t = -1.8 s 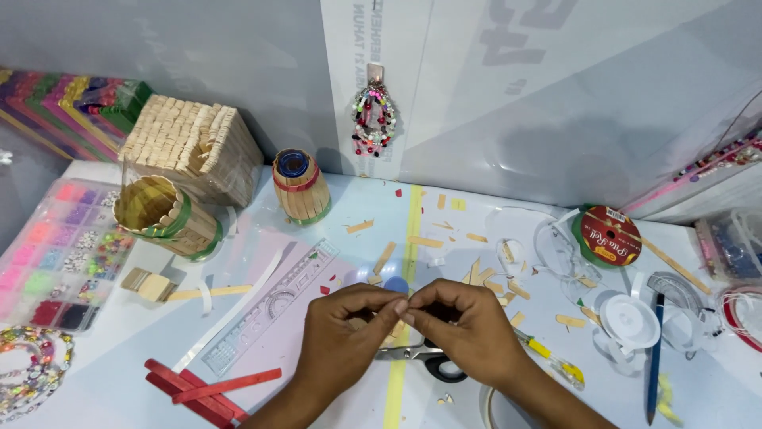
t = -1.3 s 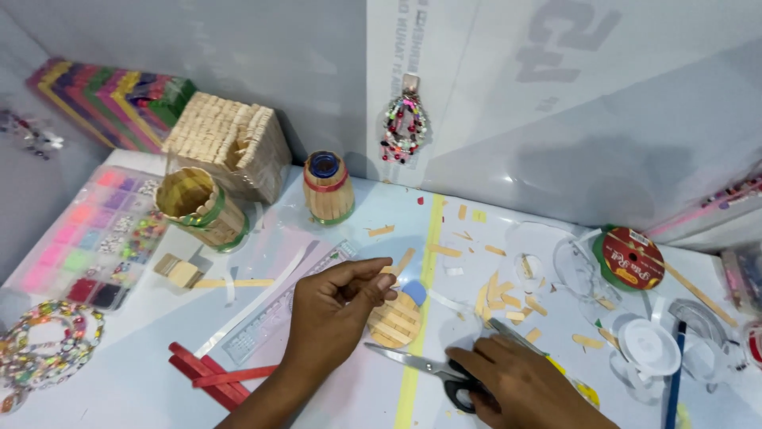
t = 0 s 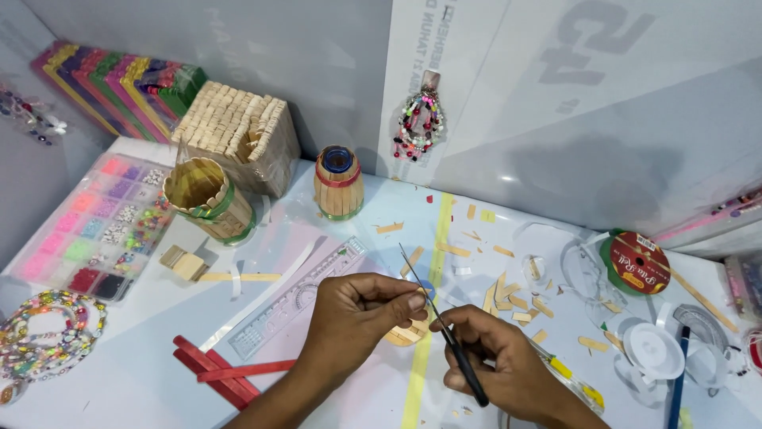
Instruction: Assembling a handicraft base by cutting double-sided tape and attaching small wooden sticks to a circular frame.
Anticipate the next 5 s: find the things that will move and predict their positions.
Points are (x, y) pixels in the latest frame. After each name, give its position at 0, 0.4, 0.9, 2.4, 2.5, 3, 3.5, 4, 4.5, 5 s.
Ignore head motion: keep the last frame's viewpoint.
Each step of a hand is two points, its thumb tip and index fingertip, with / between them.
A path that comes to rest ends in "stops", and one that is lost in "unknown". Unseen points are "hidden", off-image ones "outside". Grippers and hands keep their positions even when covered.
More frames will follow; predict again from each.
black-handled scissors: (445, 330) (443, 327) (440, 327) (442, 343) (442, 344) (448, 349) (522, 286) (508, 285) (477, 319) (524, 287)
small wooden stick piece: (421, 292) (423, 292) (422, 292) (416, 312) (413, 313) (408, 316) (404, 281) (406, 298) (414, 295) (406, 278)
left hand: (423, 300)/(422, 291) (425, 304)/(423, 294) (424, 305)/(422, 296) (416, 320)/(418, 314) (415, 324)/(415, 318) (406, 323)/(405, 320) (402, 291)/(410, 269) (410, 302)/(412, 295) (413, 302)/(416, 290) (403, 283)/(404, 280)
right hand: (444, 376)/(432, 332) (444, 371)/(429, 332) (436, 367)/(427, 334) (443, 393)/(437, 355) (445, 396)/(437, 356) (450, 400)/(440, 359) (506, 317)/(525, 291) (502, 315)/(496, 287) (468, 361)/(456, 314) (526, 318)/(540, 296)

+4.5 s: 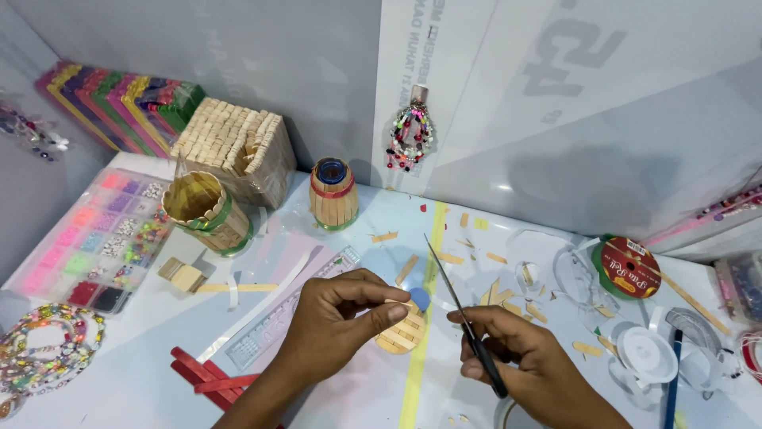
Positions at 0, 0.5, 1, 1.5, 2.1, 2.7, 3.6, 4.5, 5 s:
round wooden stick disc: (399, 325) (399, 325) (399, 325) (399, 325) (400, 324) (433, 342) (436, 344) (429, 338) (429, 339)
black-handled scissors: (467, 324) (515, 293) stops
small wooden stick piece: (406, 303) (399, 286) (427, 317) (447, 324) (440, 315) stops
left hand: (405, 309)/(409, 297) (396, 291)/(398, 288) (416, 313)/(421, 313) (420, 312)/(427, 305) (406, 333)/(398, 295) (438, 340)/(433, 334) (441, 333)/(442, 327) (433, 322)/(436, 317) (434, 322)/(437, 317)
right hand: (461, 367)/(449, 321) (519, 324)/(532, 302) (490, 318)/(487, 314) (452, 328)/(445, 333) (448, 323)/(448, 319) (444, 323)/(442, 319) (451, 322)/(444, 315) stops

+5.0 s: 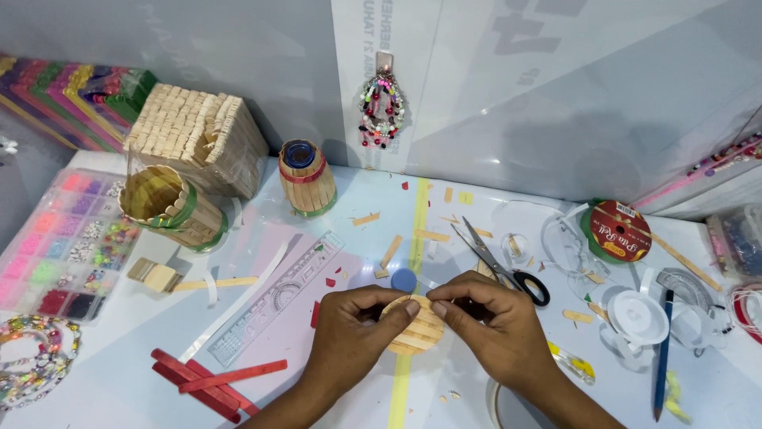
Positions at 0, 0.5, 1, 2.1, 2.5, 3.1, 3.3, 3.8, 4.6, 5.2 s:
round wooden stick disc: (412, 324) (412, 324) (413, 324) (415, 329) (413, 329) (409, 353) stops
white double-sided tape roll: (522, 403) (522, 403) (522, 403) (522, 403) (522, 403) (522, 403) (522, 403) (522, 403) (498, 387) (435, 293)
small wooden stick piece: (424, 303) (422, 303) (422, 301) (423, 303) (420, 303) (416, 306) (417, 306) (318, 258) (358, 265) hidden
left hand: (416, 306)/(420, 301) (415, 305)/(417, 298) (416, 306)/(419, 301) (415, 307)/(419, 300) (415, 306)/(419, 299) (420, 314)/(418, 299) (420, 310)/(429, 311) (309, 249)/(326, 266) (367, 269)/(372, 284) (426, 339)/(432, 342)
right hand: (436, 306)/(427, 299) (449, 291)/(429, 289) (438, 297)/(425, 310) (432, 305)/(422, 307) (426, 310)/(426, 306) (437, 302)/(444, 294) (423, 318)/(426, 316) (493, 274)/(490, 263) (476, 360)/(476, 364) (445, 270)/(447, 271)

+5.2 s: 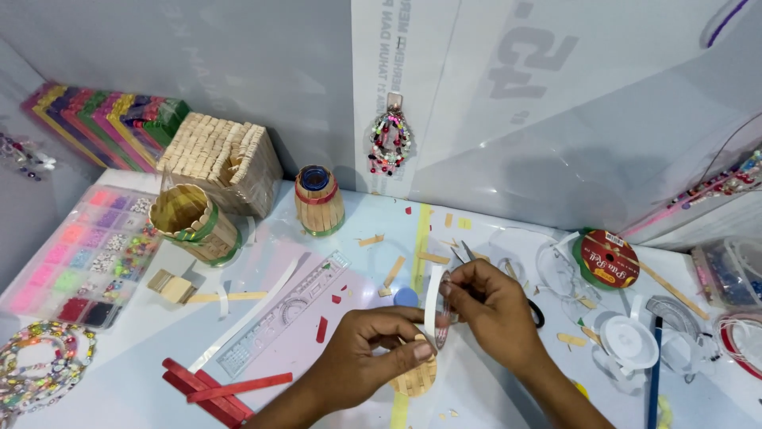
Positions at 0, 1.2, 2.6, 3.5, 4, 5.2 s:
white double-sided tape roll: (438, 306) (449, 284) (438, 302) (461, 343) (456, 340) (457, 335)
left hand: (429, 349)/(435, 352) (409, 317)/(411, 316) (418, 322)/(422, 323) (407, 327)/(407, 324) (408, 319)/(416, 305) (412, 336)/(430, 310)
right hand: (446, 288)/(448, 290) (456, 299)/(458, 256) (427, 322)/(415, 305) (427, 348)/(422, 348) (424, 340)/(418, 340) (423, 330)/(420, 329)

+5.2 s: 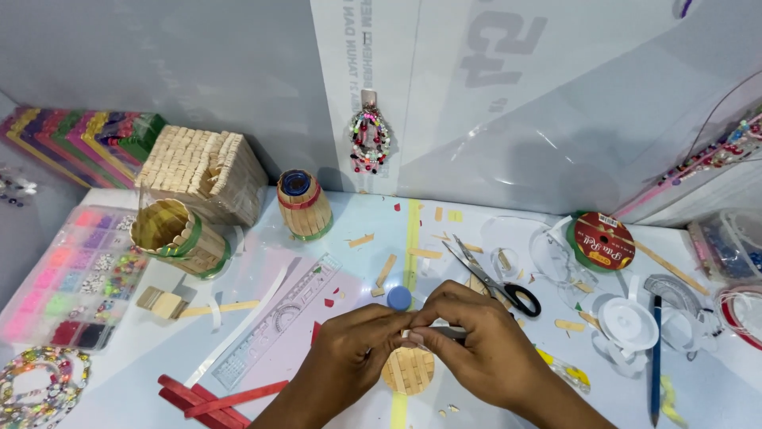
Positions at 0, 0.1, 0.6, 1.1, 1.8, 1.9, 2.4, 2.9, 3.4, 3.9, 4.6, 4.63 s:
small wooden stick piece: (406, 334) (406, 334) (406, 334) (410, 322) (407, 311) stops
left hand: (403, 336)/(418, 310) (404, 336)/(420, 310) (411, 337)/(421, 310) (408, 333)/(424, 303) (402, 320)/(406, 311) (402, 320)/(406, 310) (400, 320)/(402, 309) (396, 319)/(398, 310) (395, 319)/(398, 316) (392, 318)/(397, 323) (392, 317)/(395, 316) (392, 317)/(396, 317)
right hand: (412, 331)/(410, 329) (411, 332)/(411, 329) (412, 333)/(412, 331) (417, 323)/(419, 322) (419, 317)/(414, 309) (419, 317)/(415, 310) (418, 316)/(414, 306) (417, 310)/(410, 282) (421, 309)/(412, 282) (421, 313)/(422, 316) (415, 323)/(419, 322) (416, 323)/(420, 321)

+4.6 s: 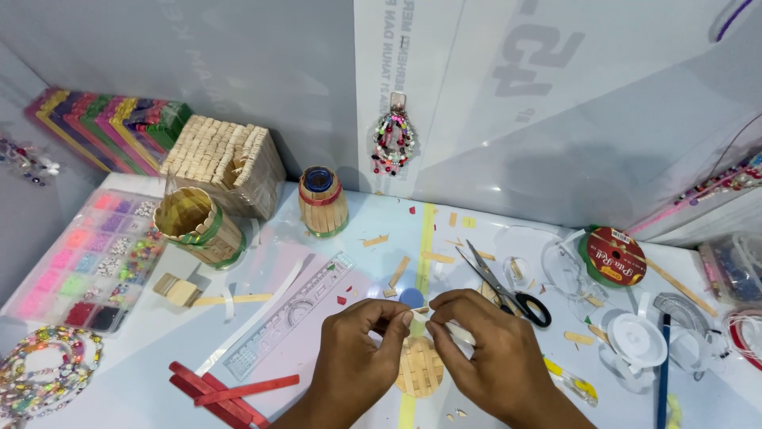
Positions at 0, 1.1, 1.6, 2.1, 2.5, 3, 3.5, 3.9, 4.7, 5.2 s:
white double-sided tape roll: (460, 335) (465, 323) (468, 325) (468, 328) (463, 324) (484, 329) (447, 339) (422, 345) (449, 306) (426, 316)
small wooden stick piece: (419, 311) (416, 317) (417, 316) (422, 316) (423, 318) (406, 304) (412, 315) (408, 309) (412, 320) (385, 315)
left hand: (407, 318)/(410, 318) (409, 323)/(411, 325) (410, 319)/(412, 325) (414, 321)/(412, 329) (422, 324)/(419, 324) (401, 309)/(409, 302) (409, 312)/(414, 332) (395, 310)/(406, 318) (395, 324)/(400, 343) (374, 319)/(379, 338)
right hand: (433, 325)/(436, 323) (434, 316)/(442, 316) (438, 316)/(437, 321) (443, 313)/(439, 309) (427, 326)/(428, 320) (440, 316)/(433, 306) (425, 314)/(416, 296) (435, 326)/(433, 267) (448, 295)/(444, 289) (511, 307)/(511, 275)

